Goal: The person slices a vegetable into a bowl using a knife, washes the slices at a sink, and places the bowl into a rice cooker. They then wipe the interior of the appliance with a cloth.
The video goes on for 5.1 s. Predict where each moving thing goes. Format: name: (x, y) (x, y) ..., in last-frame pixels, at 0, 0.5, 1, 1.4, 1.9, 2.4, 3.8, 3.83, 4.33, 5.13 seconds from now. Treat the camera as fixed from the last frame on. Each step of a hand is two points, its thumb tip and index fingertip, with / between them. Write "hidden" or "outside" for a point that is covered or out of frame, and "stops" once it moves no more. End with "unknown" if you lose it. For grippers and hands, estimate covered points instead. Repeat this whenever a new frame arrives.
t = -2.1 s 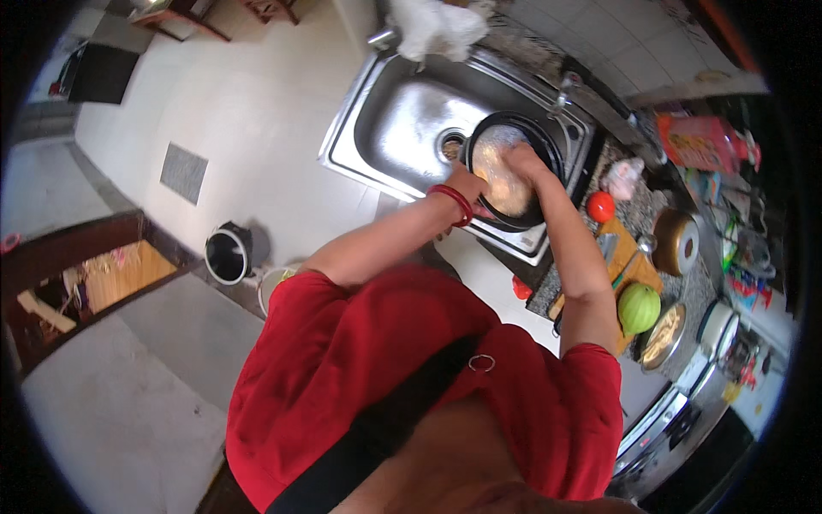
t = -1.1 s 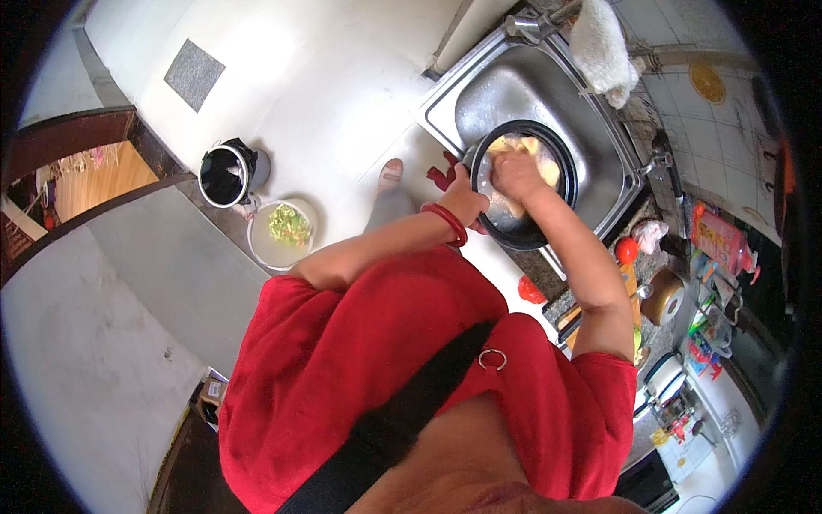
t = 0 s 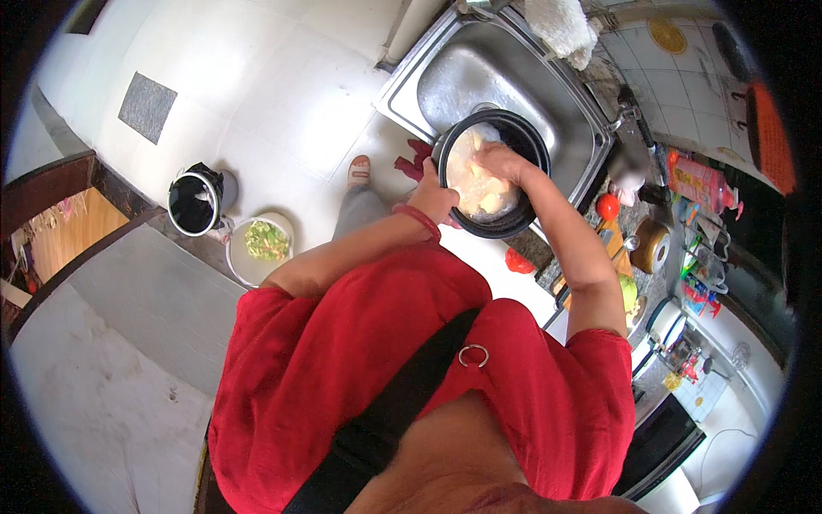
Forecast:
black inner pot with sweet potato slices: (493, 173) (490, 175) (485, 174) (487, 170) (488, 170) (488, 168) (494, 167) (494, 166) (498, 156) (492, 130)
left hand: (467, 197)/(461, 192) (449, 208)/(442, 160) (438, 215)/(453, 191) (460, 202)/(455, 176) (453, 197)/(438, 168) (466, 184)/(446, 164) (466, 187)/(459, 165) (466, 185)/(460, 164) (463, 164)/(461, 140) (482, 131)/(471, 126)
right hand: (474, 164)/(475, 159) (445, 153)/(433, 159) (482, 139)/(473, 129) (446, 184)/(451, 187) (447, 146)/(448, 144) (462, 158)/(457, 174) (460, 157)/(459, 154) (460, 158)/(460, 153) (466, 168)/(463, 150) (537, 140)/(526, 132)

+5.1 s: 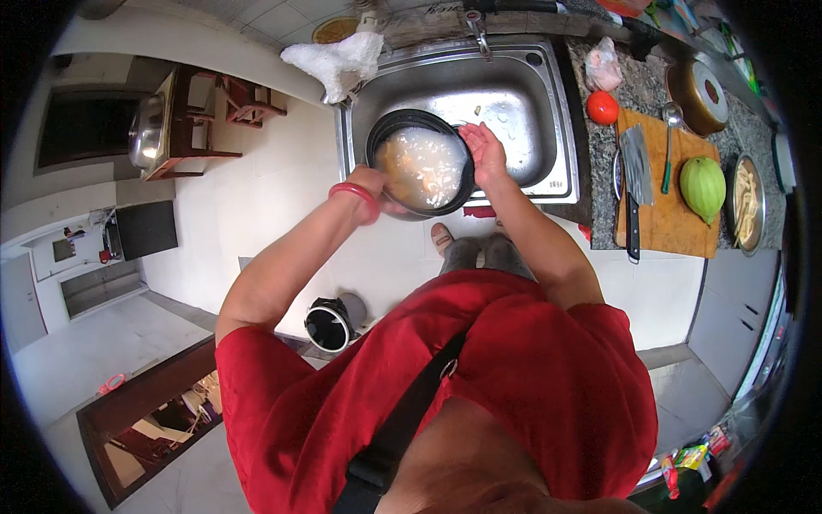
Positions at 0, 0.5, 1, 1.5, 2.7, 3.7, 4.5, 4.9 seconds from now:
black inner pot with sweet potato slices: (421, 163) (420, 153) (419, 148) (420, 145) (424, 138) (425, 130) (425, 120) (423, 120)
left hand: (391, 182)/(392, 181) (390, 168)/(380, 160) (392, 164)/(383, 154) (396, 159)/(379, 145) (402, 142)/(375, 124) (403, 135)/(380, 111) (402, 128)/(373, 84) (410, 130)/(374, 81)

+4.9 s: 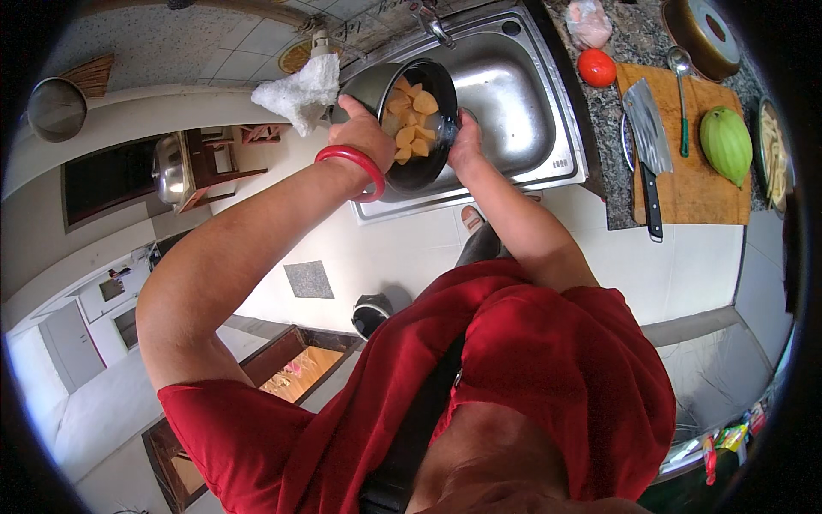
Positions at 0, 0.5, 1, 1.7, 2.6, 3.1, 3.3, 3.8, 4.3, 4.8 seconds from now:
black inner pot with sweet potato slices: (406, 123) (406, 122) (405, 120) (406, 118) (439, 121) (470, 92) (467, 92) (477, 96) stops
left hand: (385, 144)/(340, 102) (385, 140)/(340, 101) (385, 138)/(337, 95) (388, 136)/(341, 101) (428, 159)/(428, 151) (462, 127)/(451, 115) (460, 125)/(449, 116) (466, 127)/(462, 118) (468, 129)/(463, 118) (465, 132)/(454, 117)
right hand: (463, 108)/(446, 108) (463, 108)/(446, 106) (460, 107)/(446, 107) (457, 107)/(449, 107) (449, 19)/(467, 31) (456, 12)/(475, 10) (462, 10)/(478, 7) stops

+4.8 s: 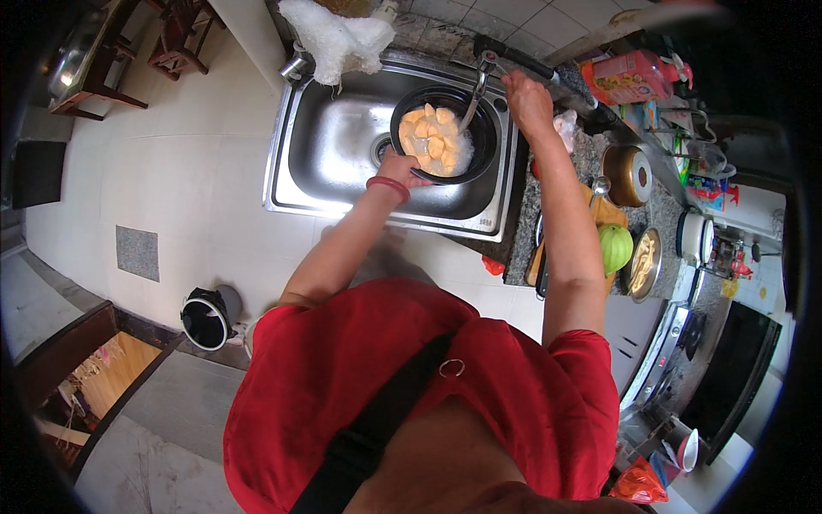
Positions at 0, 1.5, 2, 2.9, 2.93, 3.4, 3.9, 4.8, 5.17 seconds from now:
black inner pot with sweet potato slices: (444, 135) (357, 180) (286, 206) (285, 202) (283, 200) (274, 194) (217, 178) (254, 238) (262, 241)
white cloth: (337, 37) (337, 37) (337, 37) (337, 37) (337, 37) (334, 43) (297, 213) (362, 219) outside
left hand: (418, 163)/(409, 145) (321, 216)/(328, 195) (258, 243)/(262, 224) (254, 231)/(257, 232) (254, 231)/(256, 233) (244, 229)/(250, 231) (199, 232)/(206, 231) (219, 288)/(225, 284) (238, 287)/(245, 288)
right hand: (506, 78)/(512, 84) (416, 153)/(420, 153) (338, 175)/(345, 173) (333, 165)/(344, 162) (331, 150)/(342, 146) (365, 27)/(369, 10) (291, 232)/(294, 201) (353, 180)/(338, 169) (358, 4)/outside

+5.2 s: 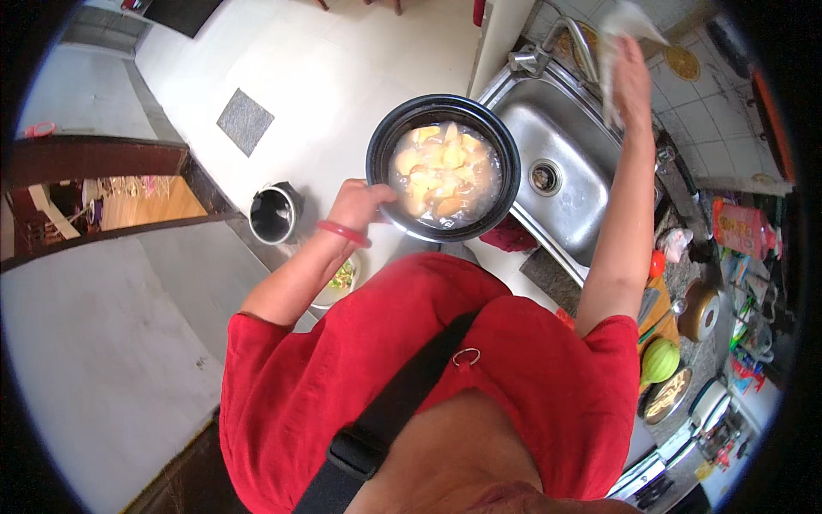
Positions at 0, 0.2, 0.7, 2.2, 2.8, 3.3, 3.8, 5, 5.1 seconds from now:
black inner pot with sweet potato slices: (443, 168) (428, 174) (317, 159) (158, 66) (144, 42) (124, 50) (113, 50) (123, 7) (124, 5)
white cloth: (622, 45) (569, 53) (539, 45) hidden hidden hidden hidden hidden hidden
left hand: (393, 191)/(395, 198) (383, 205)/(383, 210) (312, 202)/(320, 202) (168, 92)/(172, 96) (152, 63)/(154, 70) (130, 66)/(133, 68) (115, 63)/(117, 65) (124, 13)/(124, 16) (125, 11)/(125, 13)
right hand: (609, 52)/(614, 40) (574, 51)/(580, 30) (396, 112)/(397, 117) (183, 49)/(187, 47) (162, 28)/(164, 27) (139, 40)/(141, 39) (128, 40)/(130, 39) (133, 1)/outside outside

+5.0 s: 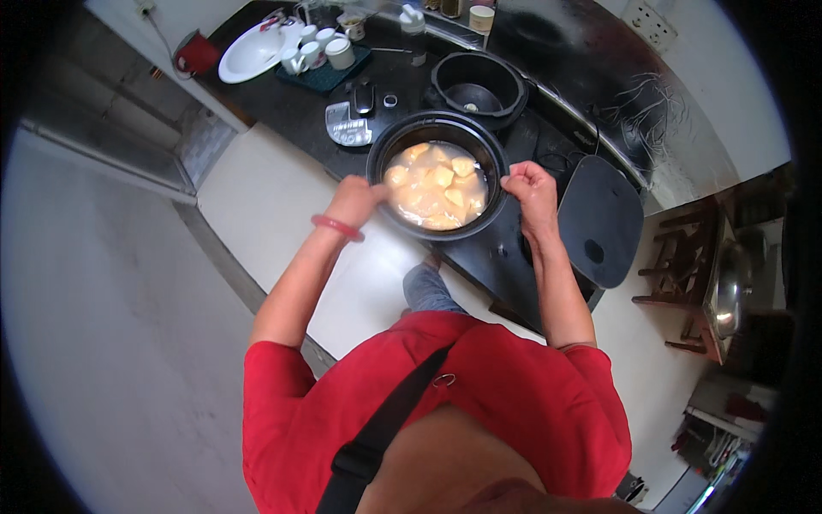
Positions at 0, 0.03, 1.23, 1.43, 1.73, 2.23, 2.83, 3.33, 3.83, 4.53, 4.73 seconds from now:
black inner pot with sweet potato slices: (438, 175) (442, 162) (477, 86) (450, 65) (450, 65) (450, 65) hidden hidden hidden hidden hidden
round black pressure cooker lid: (363, 113) (363, 113) (363, 113) (363, 113) (369, 116) (355, 60) (483, 81) (482, 88) (478, 84) (483, 79) (483, 79)
left hand: (389, 194)/(380, 206) (393, 177)/(383, 190) (449, 86)/(437, 94) (372, 126)/(365, 138) (315, 161)/(306, 175) (321, 150)/(311, 162) (337, 156)/(326, 167) (341, 154)/(332, 164) (362, 140)/(349, 146) (442, 191)/(429, 200) (489, 218)/(475, 226)
right hand: (504, 184)/(508, 178) (507, 171)/(511, 165) (524, 120)/(532, 125) (420, 97)/(429, 95) (362, 114)/(382, 97) (375, 65)/(387, 41) (498, 78)/(512, 64) (493, 81)/(512, 69) (486, 70)/(517, 77) (579, 259)/(592, 262) (569, 257)/(589, 257)

